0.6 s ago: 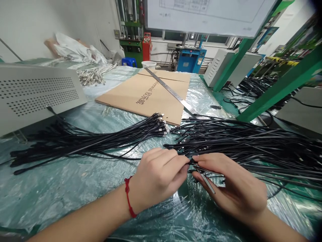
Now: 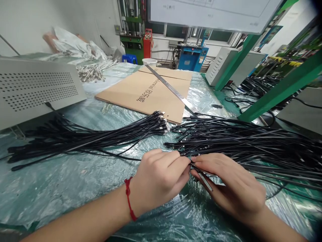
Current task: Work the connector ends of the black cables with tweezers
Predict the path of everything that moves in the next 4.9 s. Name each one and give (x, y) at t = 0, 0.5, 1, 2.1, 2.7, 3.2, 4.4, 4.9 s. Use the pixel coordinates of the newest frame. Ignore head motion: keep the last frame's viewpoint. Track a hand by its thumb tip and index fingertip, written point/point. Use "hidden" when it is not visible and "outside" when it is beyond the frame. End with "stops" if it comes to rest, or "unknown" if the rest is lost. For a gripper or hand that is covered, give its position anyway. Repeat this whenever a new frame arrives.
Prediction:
metal tweezers: (202, 176) (211, 176) (204, 178) (210, 153) (215, 164) (213, 179) (211, 157) (214, 160)
black cable with connectors: (113, 155) (114, 155) (113, 155) (106, 159) (110, 159) (114, 159) (113, 159) (112, 160)
left hand: (188, 166)/(190, 165) (187, 166)/(191, 166) (187, 167)/(189, 167) (191, 165)/(195, 161) (193, 167)/(195, 163) (190, 168)/(196, 168) (191, 168)/(197, 164) (192, 168)/(195, 169)
right hand: (199, 173)/(195, 167) (202, 171)/(200, 165) (200, 172)/(195, 167) (201, 153)/(201, 149) (203, 163)/(208, 155) (204, 173)/(206, 167) (202, 158)/(202, 153) (203, 160)/(205, 155)

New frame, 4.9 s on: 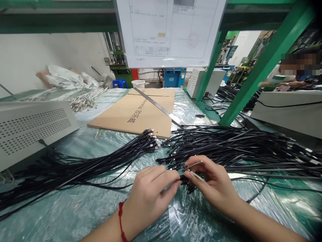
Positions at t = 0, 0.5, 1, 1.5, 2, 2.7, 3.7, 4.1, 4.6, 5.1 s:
metal tweezers: (194, 169) (197, 180) (197, 182) (197, 191) (199, 193) (200, 199) (201, 194) (201, 203) (200, 203) (194, 177)
black cable with connectors: (103, 187) (106, 186) (106, 187) (108, 187) (110, 186) (110, 186) (111, 186) (111, 187) stops
left hand: (176, 180)/(178, 181) (178, 186)/(183, 186) (177, 186)/(178, 190) (178, 185)/(183, 183) (181, 195)/(185, 194) (183, 203)/(186, 204) (182, 202)/(185, 205) (179, 195)/(182, 200) (178, 195)/(182, 199) (173, 180)/(180, 175)
right hand: (185, 171)/(186, 166) (187, 178)/(188, 173) (189, 181)/(188, 176) (191, 187)/(189, 181) (190, 198)/(189, 190) (191, 206)/(190, 197) (191, 200)/(190, 193) (190, 198)/(187, 194) (190, 199)/(187, 195) (184, 180)/(186, 171)

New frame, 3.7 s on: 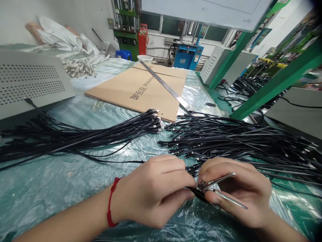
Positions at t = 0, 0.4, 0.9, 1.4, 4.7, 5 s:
metal tweezers: (219, 188) (218, 198) (216, 197) (207, 166) (192, 152) (192, 143)
left hand: (191, 191)/(195, 195) (187, 184)/(191, 189) (186, 183)/(190, 188) (180, 165)/(191, 162) (146, 128)/(146, 129) (148, 126)/(150, 127)
right hand: (205, 192)/(205, 184) (201, 189)/(201, 185) (201, 189)/(199, 186) (194, 168)/(198, 159) (185, 150)/(183, 143) (188, 145)/(187, 140)

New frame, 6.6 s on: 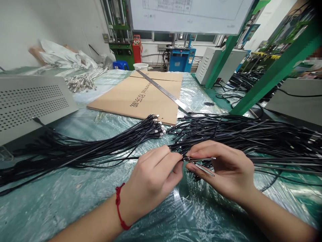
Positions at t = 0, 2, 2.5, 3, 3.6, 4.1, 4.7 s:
metal tweezers: (200, 163) hidden hidden (197, 145) (199, 170) (198, 172) (202, 141)
black cable with connectors: (105, 163) hidden hidden (132, 159) (105, 166) stops

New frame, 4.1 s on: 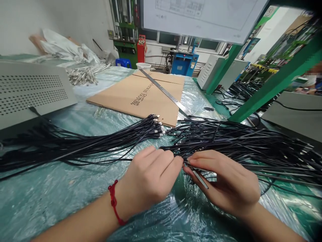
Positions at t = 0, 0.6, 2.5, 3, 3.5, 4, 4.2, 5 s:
metal tweezers: (198, 175) (204, 144) (246, 114) (234, 125) (215, 142) (199, 150) (205, 160) (206, 180)
black cable with connectors: (103, 162) (103, 163) (200, 117) hidden hidden hidden hidden hidden
black cable with connectors: hidden hidden hidden hidden (114, 157) (104, 170) (107, 170) (112, 163)
right hand: (189, 170)/(188, 166) (194, 146)/(196, 144) (256, 108)/(258, 109) (194, 138)/(191, 132) (204, 145)/(202, 137) (192, 156)/(191, 146) (195, 165)/(196, 152) (198, 193)/(195, 167)

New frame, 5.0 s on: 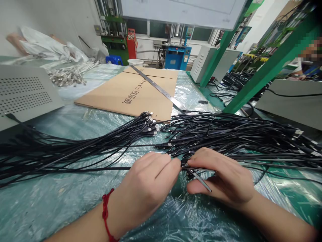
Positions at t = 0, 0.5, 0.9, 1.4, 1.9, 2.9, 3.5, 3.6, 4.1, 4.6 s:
metal tweezers: (199, 177) (198, 176) (201, 159) (199, 164) (199, 183) (199, 183) (196, 183) (197, 181) (186, 148) (197, 140)
black cable with connectors: (98, 169) (97, 169) (98, 168) (96, 168) (95, 170) (96, 169) (95, 171) (95, 170) (88, 172) (83, 170)
left hand: (174, 169)/(183, 164) (173, 171)/(181, 169) (180, 173)/(182, 171) (176, 171)/(183, 166) (173, 171)/(180, 168) (175, 172)/(181, 169) (171, 170)/(179, 172) (170, 171)/(179, 171) (175, 166)/(180, 163) (170, 158)/(173, 154)
right hand: (191, 191)/(186, 165) (187, 184)/(183, 168) (191, 168)/(191, 153) (188, 173)/(189, 155) (188, 194)/(188, 169) (189, 188)/(189, 170) (185, 187)/(187, 170) (185, 186)/(185, 170) (182, 152)/(180, 152) (192, 146)/(189, 140)

